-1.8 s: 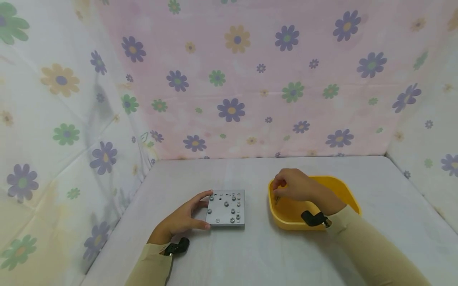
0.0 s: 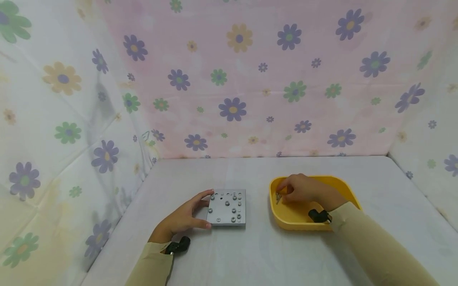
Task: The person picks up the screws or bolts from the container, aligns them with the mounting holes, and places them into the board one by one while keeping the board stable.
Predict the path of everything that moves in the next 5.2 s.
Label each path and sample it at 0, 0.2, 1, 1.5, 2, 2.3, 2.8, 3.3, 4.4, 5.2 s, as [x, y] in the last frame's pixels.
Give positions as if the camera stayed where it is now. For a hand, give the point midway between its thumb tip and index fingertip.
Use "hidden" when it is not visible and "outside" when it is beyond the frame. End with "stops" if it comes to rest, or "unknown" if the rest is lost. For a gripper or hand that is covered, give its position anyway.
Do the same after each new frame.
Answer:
short silver screw: [279, 196] [279, 196] [276, 198] [276, 199] [277, 202] [276, 202] [275, 199] [275, 195] [272, 176] [251, 188]
right hand: [274, 197] [274, 198] [270, 201] [271, 202] [273, 203] [271, 204] [271, 202] [272, 197] [266, 182] [246, 187]

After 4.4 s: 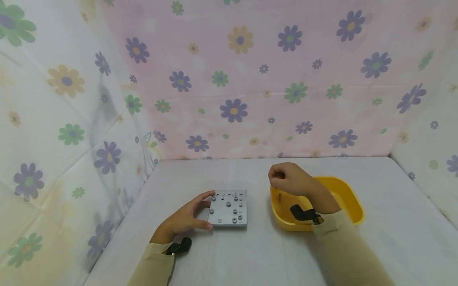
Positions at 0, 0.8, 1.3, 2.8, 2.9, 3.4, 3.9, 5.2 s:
short silver screw: [273, 176] [252, 189] [244, 190] [238, 194] stops
right hand: [267, 183] [247, 188] [239, 189] [234, 194] stops

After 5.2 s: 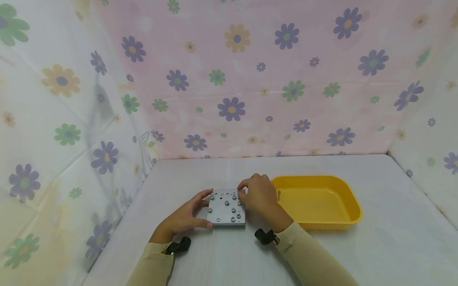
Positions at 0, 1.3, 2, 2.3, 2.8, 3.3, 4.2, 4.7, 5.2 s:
right hand: [235, 192] [235, 194] [235, 194] [240, 190] [253, 186] [264, 185] [276, 192] [277, 197] [276, 198]

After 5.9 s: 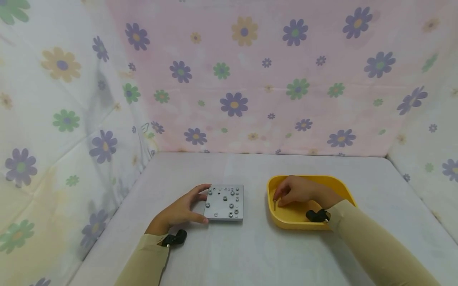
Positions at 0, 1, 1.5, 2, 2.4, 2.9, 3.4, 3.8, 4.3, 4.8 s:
long silver screw: [275, 204] [277, 209] [275, 208] [274, 202] [272, 193] [269, 188] [260, 184] [253, 185] [242, 185] [229, 188]
right hand: [271, 202] [274, 207] [274, 204] [273, 197] [270, 189] [264, 184] [256, 182] [248, 182] [237, 182] [225, 183]

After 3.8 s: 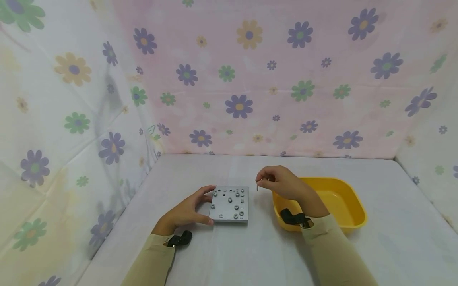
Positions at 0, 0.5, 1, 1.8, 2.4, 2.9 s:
long silver screw: [258, 186] [247, 186] [234, 189] [225, 191] stops
right hand: [253, 183] [242, 183] [230, 184] [221, 188] [221, 191] [220, 192]

